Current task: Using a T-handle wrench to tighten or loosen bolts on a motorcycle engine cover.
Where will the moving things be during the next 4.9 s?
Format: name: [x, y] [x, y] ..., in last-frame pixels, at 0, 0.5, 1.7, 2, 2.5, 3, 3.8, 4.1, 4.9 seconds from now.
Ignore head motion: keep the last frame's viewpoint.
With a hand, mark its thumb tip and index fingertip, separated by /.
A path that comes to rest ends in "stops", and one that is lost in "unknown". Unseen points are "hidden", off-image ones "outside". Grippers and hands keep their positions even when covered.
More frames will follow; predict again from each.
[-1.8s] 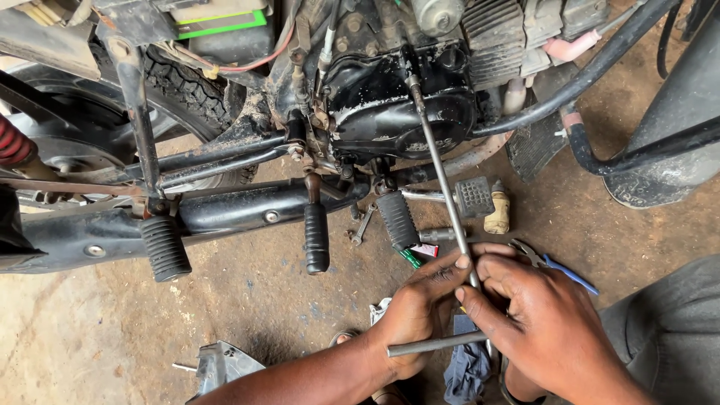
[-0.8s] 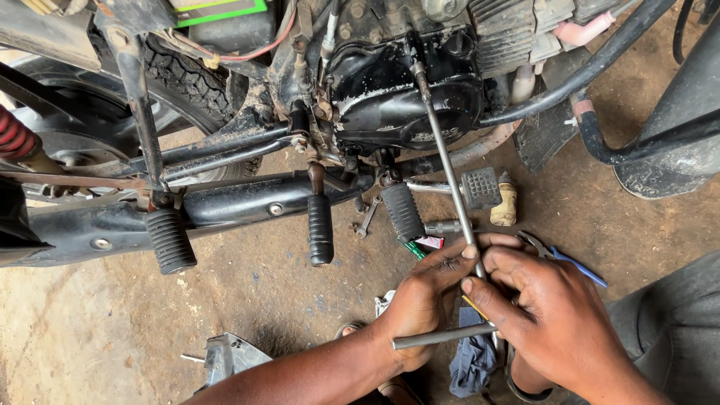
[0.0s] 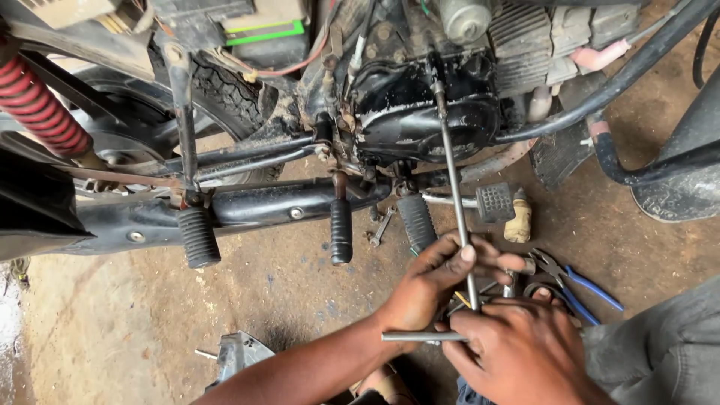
steel T-handle socket wrench: [459, 210] [457, 210] [459, 217] [466, 220] [467, 214] [464, 232] [517, 240] [532, 260] [578, 222]
left hand: [471, 253]/[492, 254] [471, 251]/[491, 252] [480, 260]/[495, 264] [489, 263]/[498, 270] [477, 252]/[490, 266] [480, 243]/[493, 263] [475, 316]/[465, 299] [468, 371]/[454, 345] [564, 197]/[574, 175]
right hand: [452, 344]/[468, 340] [452, 343]/[476, 342] [473, 364]/[475, 334] [529, 372]/[484, 331] [510, 327]/[500, 325] [525, 323]/[527, 325] [578, 380]/[585, 369] [587, 403]/[588, 374] [609, 308]/[607, 278]

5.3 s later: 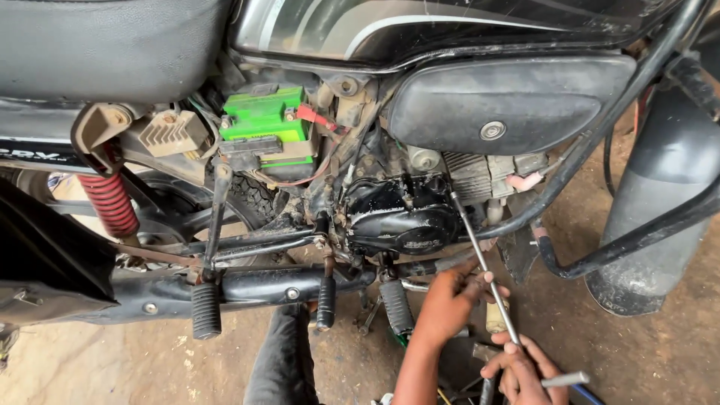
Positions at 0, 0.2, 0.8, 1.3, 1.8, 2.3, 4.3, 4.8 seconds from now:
steel T-handle socket wrench: [491, 281] [482, 274] [473, 276] [465, 269] [479, 265] [482, 266] [491, 262] [490, 264]
left hand: [488, 274]/[489, 257] [484, 276]/[481, 256] [573, 371]/[575, 342] [561, 343]/[549, 333] [563, 350]/[500, 365] [510, 311]/[507, 312] [507, 290]/[517, 294] [498, 285]/[510, 288]
right hand: [514, 350]/[497, 341] [502, 335]/[488, 328] [512, 322]/[460, 317] [523, 332]/[470, 335] [511, 329]/[507, 329] [514, 357]/[517, 310] unknown

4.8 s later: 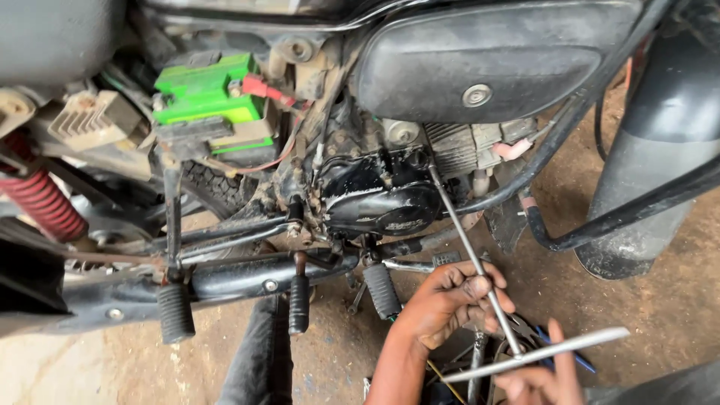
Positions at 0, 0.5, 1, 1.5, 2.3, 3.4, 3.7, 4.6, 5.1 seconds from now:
steel T-handle socket wrench: [475, 259] [476, 254] [472, 255] [469, 255] [465, 257] [458, 253] stops
left hand: [484, 281]/[498, 283] [490, 278]/[501, 280] [482, 272]/[495, 272] [480, 272]/[495, 272] [473, 264]/[489, 260] [473, 285]/[481, 296] [472, 282]/[480, 295] [472, 276]/[479, 289] [471, 271]/[480, 287]

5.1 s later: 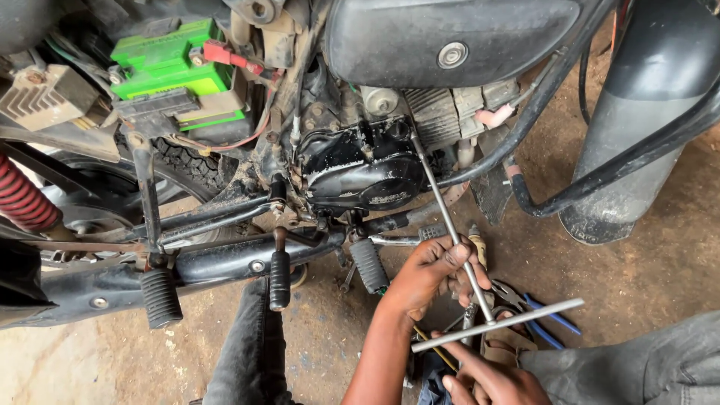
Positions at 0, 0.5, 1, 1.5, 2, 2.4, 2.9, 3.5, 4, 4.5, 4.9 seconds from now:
right hand: [455, 382]/[444, 340] [470, 352]/[469, 314] [505, 328]/[513, 293] [470, 372]/[456, 356] [496, 356]/[482, 336] [464, 375]/[465, 375] [517, 343]/[517, 334] [517, 362]/[523, 366] [457, 386]/[453, 381] [532, 348]/[532, 327] [478, 324]/[485, 324]

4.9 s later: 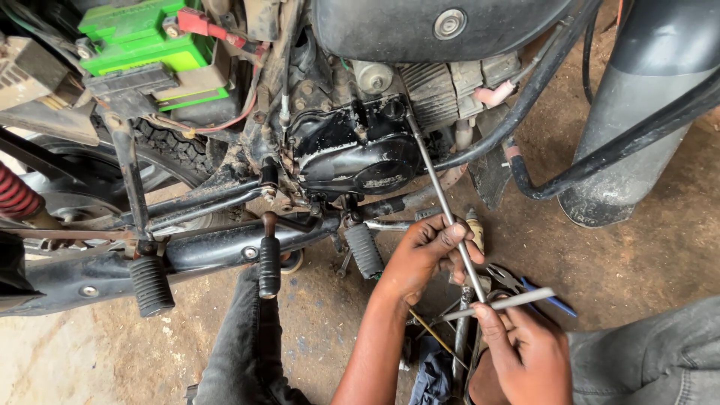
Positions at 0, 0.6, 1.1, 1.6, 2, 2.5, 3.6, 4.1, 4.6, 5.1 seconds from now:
steel T-handle socket wrench: [448, 211] [452, 210] [454, 204] [452, 205] [451, 205] [453, 204] [449, 203] [449, 207] [446, 204] [439, 198]
left hand: [459, 223]/[467, 236] [469, 227]/[475, 234] [472, 229]/[477, 235] [468, 227]/[473, 233] [468, 226]/[474, 232] [472, 226]/[475, 233] [468, 226]/[470, 232] [460, 223]/[468, 218] [459, 218]/[462, 220] [489, 243]/[439, 210]
right hand: [477, 309]/[485, 309] [485, 309]/[505, 298] [495, 311]/[511, 292] [510, 307]/[499, 313] [510, 305]/[489, 311] [505, 303]/[480, 331] [474, 302]/[484, 300] [446, 272]/[445, 268] [466, 271]/[453, 278] [480, 286]/[451, 273]

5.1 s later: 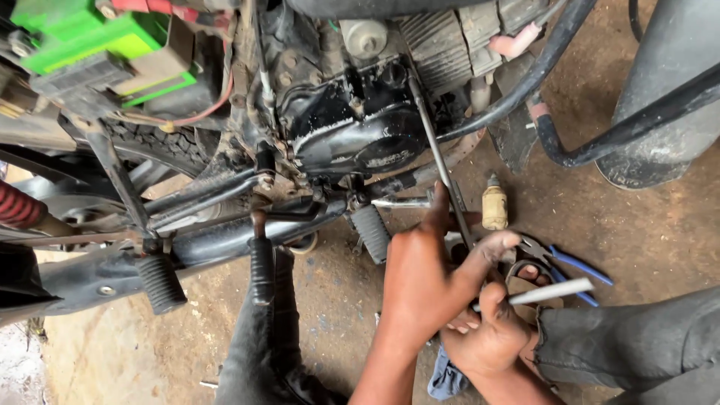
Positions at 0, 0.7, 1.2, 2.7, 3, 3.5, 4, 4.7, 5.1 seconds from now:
steel T-handle socket wrench: [449, 189] [467, 214] [457, 204] [456, 202] [453, 200] [446, 205] [445, 208] [445, 197] [445, 206]
left hand: [510, 246]/[449, 203] [475, 236]/[463, 216] [467, 229]/[457, 206] [450, 214]/[498, 234] [455, 227]/[497, 237] [453, 238]/[491, 249] [453, 232]/[491, 249] [451, 222]/[466, 247] [449, 221]/[474, 244]
right hand: [501, 293]/[467, 273] [466, 288]/[463, 299] [457, 293]/[467, 257] [461, 279]/[483, 283] [466, 262]/[494, 277] [457, 276]/[478, 278] [463, 272]/[484, 274] [468, 265]/[465, 258] [465, 283]/[457, 298]

